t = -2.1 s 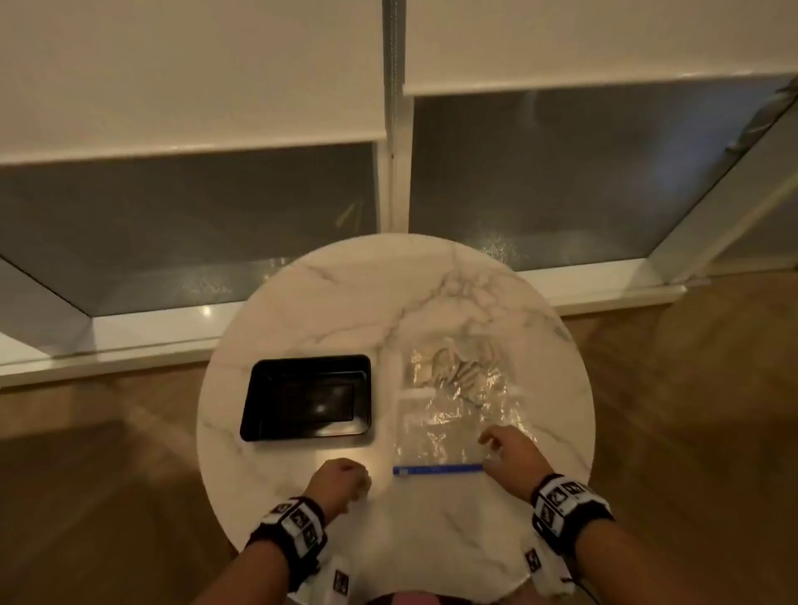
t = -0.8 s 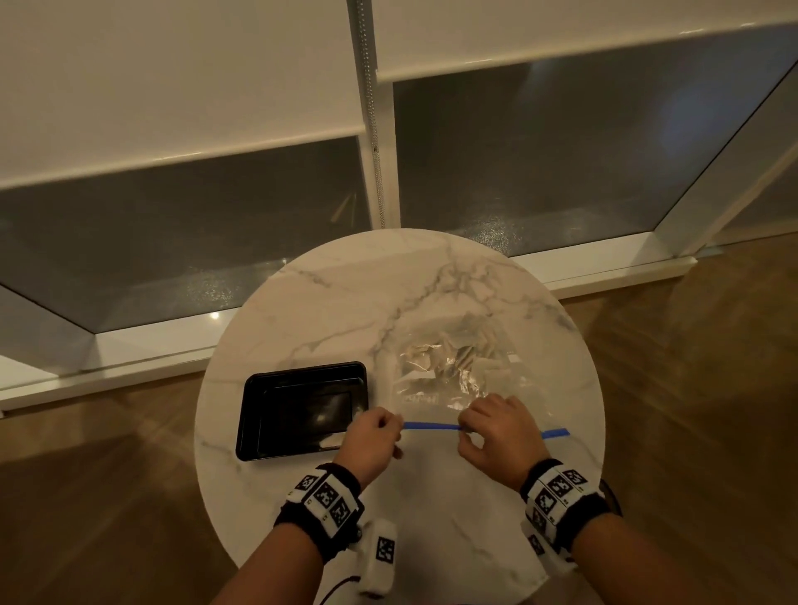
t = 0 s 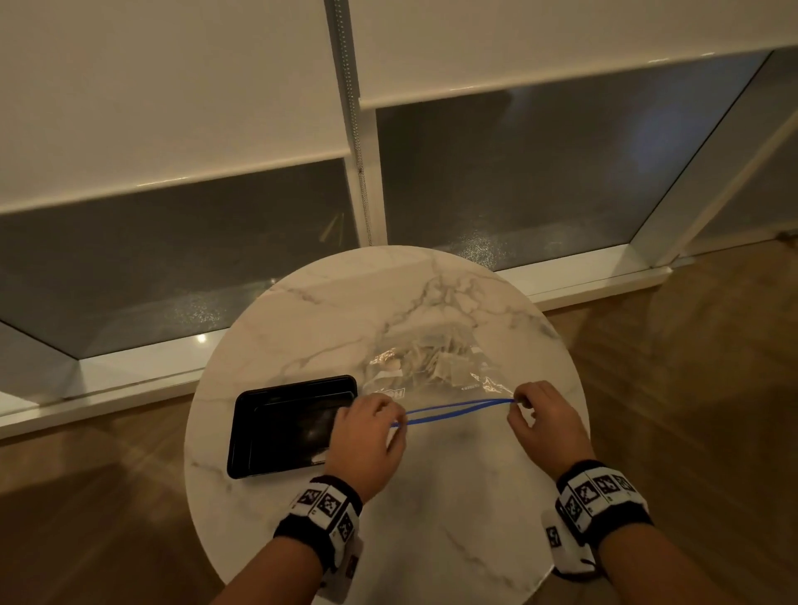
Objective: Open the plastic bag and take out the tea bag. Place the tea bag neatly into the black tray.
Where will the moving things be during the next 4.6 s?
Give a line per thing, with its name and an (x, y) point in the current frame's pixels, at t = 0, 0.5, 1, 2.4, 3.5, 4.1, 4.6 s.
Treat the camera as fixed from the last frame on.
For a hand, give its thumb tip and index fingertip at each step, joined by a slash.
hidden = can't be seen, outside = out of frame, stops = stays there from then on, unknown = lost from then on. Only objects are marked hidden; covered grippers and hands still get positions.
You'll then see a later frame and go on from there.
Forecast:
clear zip bag with blue seal: (436, 372) (435, 373) (448, 371) (439, 352) (446, 369) stops
bunch of white tea bags: hidden hidden hidden hidden (476, 422) (451, 431) (380, 451)
left hand: (404, 426)/(403, 425) (416, 407)/(419, 397) (411, 429)/(451, 374) (419, 424)/(435, 365) (417, 420)/(429, 411) (439, 423)/(443, 422) (376, 450)/(375, 441)
right hand: (513, 412)/(514, 403) (513, 411)/(513, 400) (453, 400)/(443, 395) (443, 378)/(453, 377) (474, 421)/(463, 414) (456, 427)/(451, 413) (383, 456)/(382, 435)

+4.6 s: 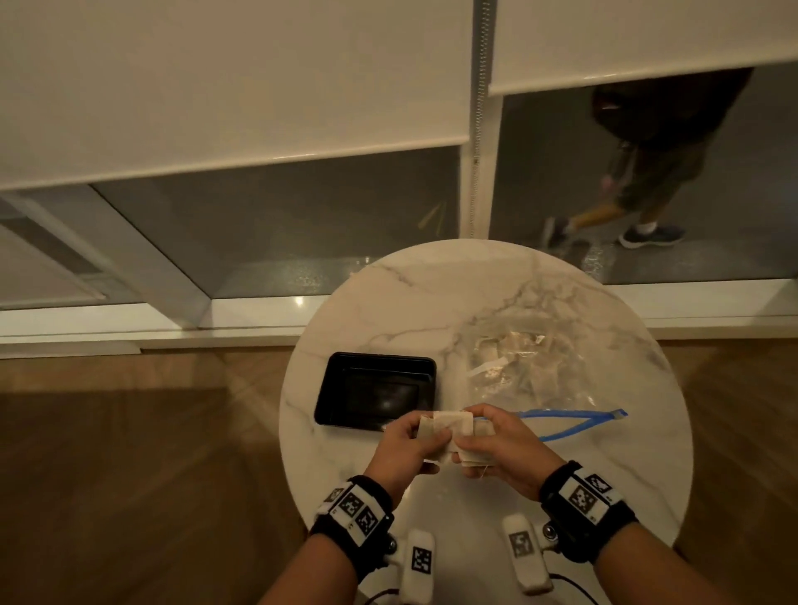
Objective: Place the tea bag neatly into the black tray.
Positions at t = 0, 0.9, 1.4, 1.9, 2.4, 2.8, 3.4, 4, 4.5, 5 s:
black plastic tray: (377, 392) (377, 392) (377, 392) (380, 374) (388, 416) stops
bunch of white tea bags: (451, 434) (348, 425) (313, 420) (321, 415) (335, 452) (336, 437) (321, 427) (314, 424) (326, 442) (324, 443)
white tea bag: hidden (380, 423) (376, 434) (396, 418) (402, 473) (387, 434) (334, 402) (361, 397) stops
left hand: (448, 432)/(448, 423) (337, 416)/(344, 413) (311, 418)/(315, 407) (320, 415)/(325, 413) (335, 453)/(338, 452) (330, 432)/(333, 408) (314, 420)/(318, 418) (309, 414)/(312, 415) (326, 435)/(330, 436) (324, 434)/(329, 435)
right hand: (454, 439)/(455, 419) (361, 437)/(364, 416) (379, 440)/(366, 421) (399, 423)/(389, 393) (407, 470)/(394, 446) (381, 438)/(394, 403) (371, 411)/(365, 406) (371, 409)/(364, 405) (369, 402)/(370, 397) (365, 397)/(373, 392)

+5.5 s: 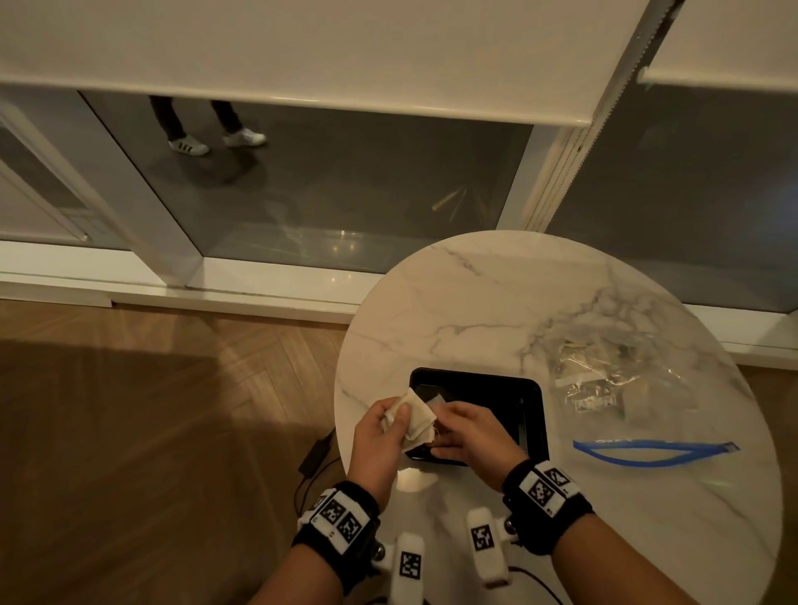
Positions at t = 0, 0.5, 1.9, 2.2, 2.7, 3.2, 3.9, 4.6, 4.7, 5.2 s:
bunch of white tea bags: (413, 418) (400, 429) (410, 431) stops
white tea bag: (435, 407) (435, 414) (434, 396) (431, 407) (427, 398) stops
left hand: (404, 407)/(410, 403) (395, 415)/(399, 415) (406, 420)/(407, 421) stops
right hand: (435, 407)/(426, 419) (444, 418)/(455, 407) (445, 395)/(439, 394) (442, 415)/(438, 394) (431, 389)/(421, 387) (446, 378)/(444, 375) (426, 402)/(437, 399) (419, 404)/(433, 393) (417, 411)/(434, 393) (418, 402)/(443, 392)

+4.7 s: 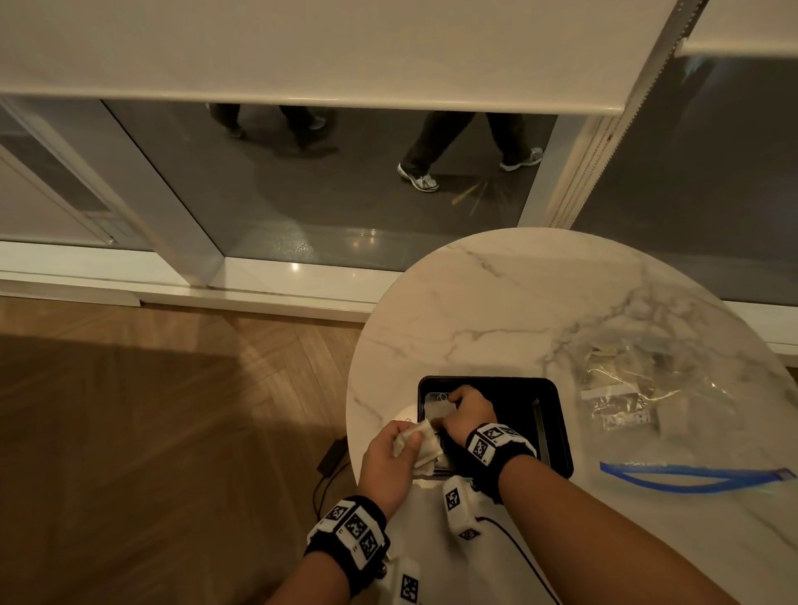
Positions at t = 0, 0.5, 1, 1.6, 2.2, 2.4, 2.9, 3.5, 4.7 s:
bunch of white tea bags: (421, 445) (421, 446) (421, 443) (427, 421) (399, 441) hidden hidden hidden hidden
white tea bag: hidden hidden hidden hidden (462, 414) (456, 414) (445, 424) (440, 417) (439, 414)
left hand: (416, 433)/(419, 435) (417, 432)/(419, 435) (420, 429)/(421, 431) (425, 410)/(429, 407) (391, 429)/(397, 415) (388, 436)/(402, 435) (415, 446)/(417, 451) (416, 442)/(419, 449) (419, 441)/(421, 444)
right hand: (432, 423)/(450, 403) (433, 414)/(459, 402) (446, 421)/(455, 410) (440, 421)/(442, 419) (475, 414)/(474, 410) (466, 420)/(466, 411) (462, 430)/(458, 424) (449, 420)/(455, 423) (449, 413)/(457, 403)

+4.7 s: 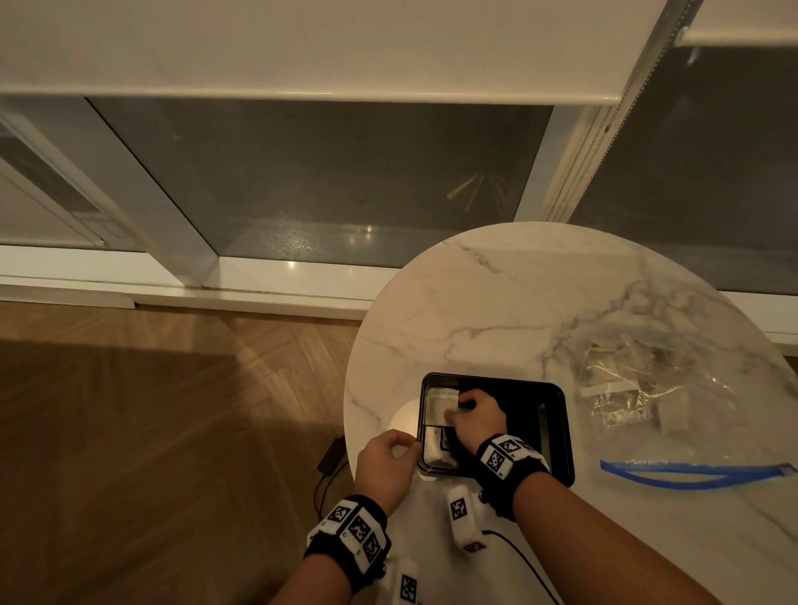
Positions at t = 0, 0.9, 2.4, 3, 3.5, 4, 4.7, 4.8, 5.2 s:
white tea bag: hidden hidden (403, 433) (406, 433) (406, 432) (406, 432) (408, 417) (425, 407) (446, 430)
left hand: (418, 442)/(419, 445) (401, 429)/(405, 394) (402, 443)/(409, 442) (404, 441)/(412, 435) (405, 440)/(413, 434) (405, 442)/(413, 433) (408, 416)/(416, 420) (426, 416)/(425, 412) (428, 428)/(416, 408)
right hand: (448, 412)/(456, 402) (432, 421)/(429, 422) (446, 414)/(450, 401) (446, 416)/(456, 408) (442, 411)/(456, 423) (442, 410)/(460, 404) (447, 398)/(447, 401) (438, 411)/(433, 409) (452, 442)/(457, 446)

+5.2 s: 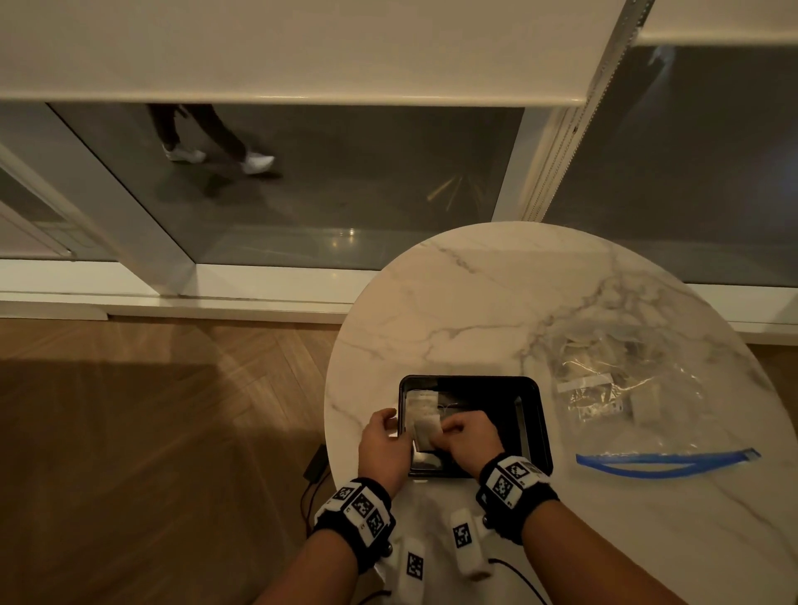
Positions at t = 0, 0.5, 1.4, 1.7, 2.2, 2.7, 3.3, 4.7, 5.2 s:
clear zip bag with blue seal: (630, 393) (630, 393) (630, 393) (630, 393) (630, 393) (630, 393) (630, 393) (664, 402) hidden
white tea bag: (426, 432) (421, 430) (422, 426) (422, 428) (423, 428) (423, 427) (427, 428) (458, 435) (458, 435)
left hand: (409, 431)/(396, 411) (423, 441)/(406, 418) (429, 437)/(407, 421) (425, 424)/(408, 421) (423, 417)/(409, 419) (421, 423)/(406, 420) (426, 423)/(401, 416) (631, 477)/(672, 425) unknown
right hand: (433, 444)/(437, 448) (438, 416)/(437, 415) (434, 404)/(434, 409) (428, 416)/(437, 409) (434, 422)/(441, 409) (435, 423)/(439, 407) (451, 410)/(453, 399) (673, 415)/(664, 401) unknown

